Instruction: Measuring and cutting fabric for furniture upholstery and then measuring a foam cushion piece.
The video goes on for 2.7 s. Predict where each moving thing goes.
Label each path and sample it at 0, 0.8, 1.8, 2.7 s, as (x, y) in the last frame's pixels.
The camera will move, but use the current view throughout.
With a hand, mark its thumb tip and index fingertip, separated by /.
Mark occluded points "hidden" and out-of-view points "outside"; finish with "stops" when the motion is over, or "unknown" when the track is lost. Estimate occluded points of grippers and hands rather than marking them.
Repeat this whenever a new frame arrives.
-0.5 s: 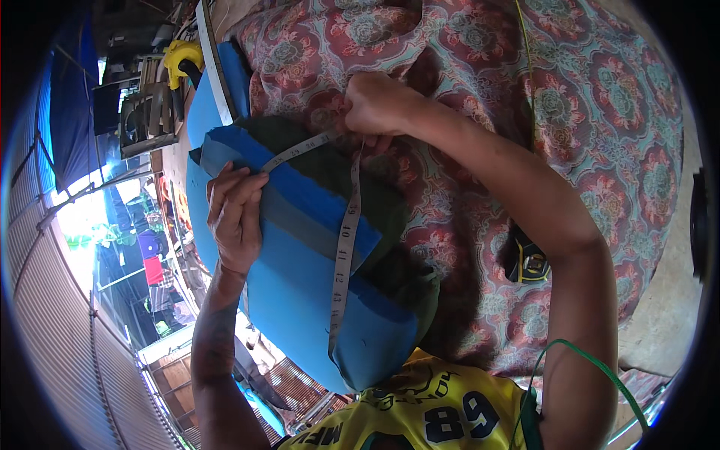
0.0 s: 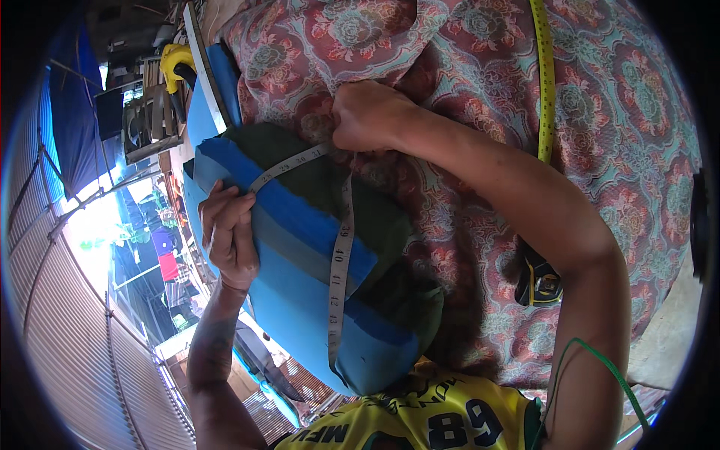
white flexible measuring tape: (348, 191) (349, 190) (372, 186) (372, 247)
left hand: (242, 208)/(250, 197) (237, 212)/(251, 199) (260, 194)/(264, 185) (280, 204)/(262, 177)
right hand: (350, 130)/(359, 132) (347, 139)/(361, 134) (346, 131)/(365, 135) (493, 358)/(491, 352)

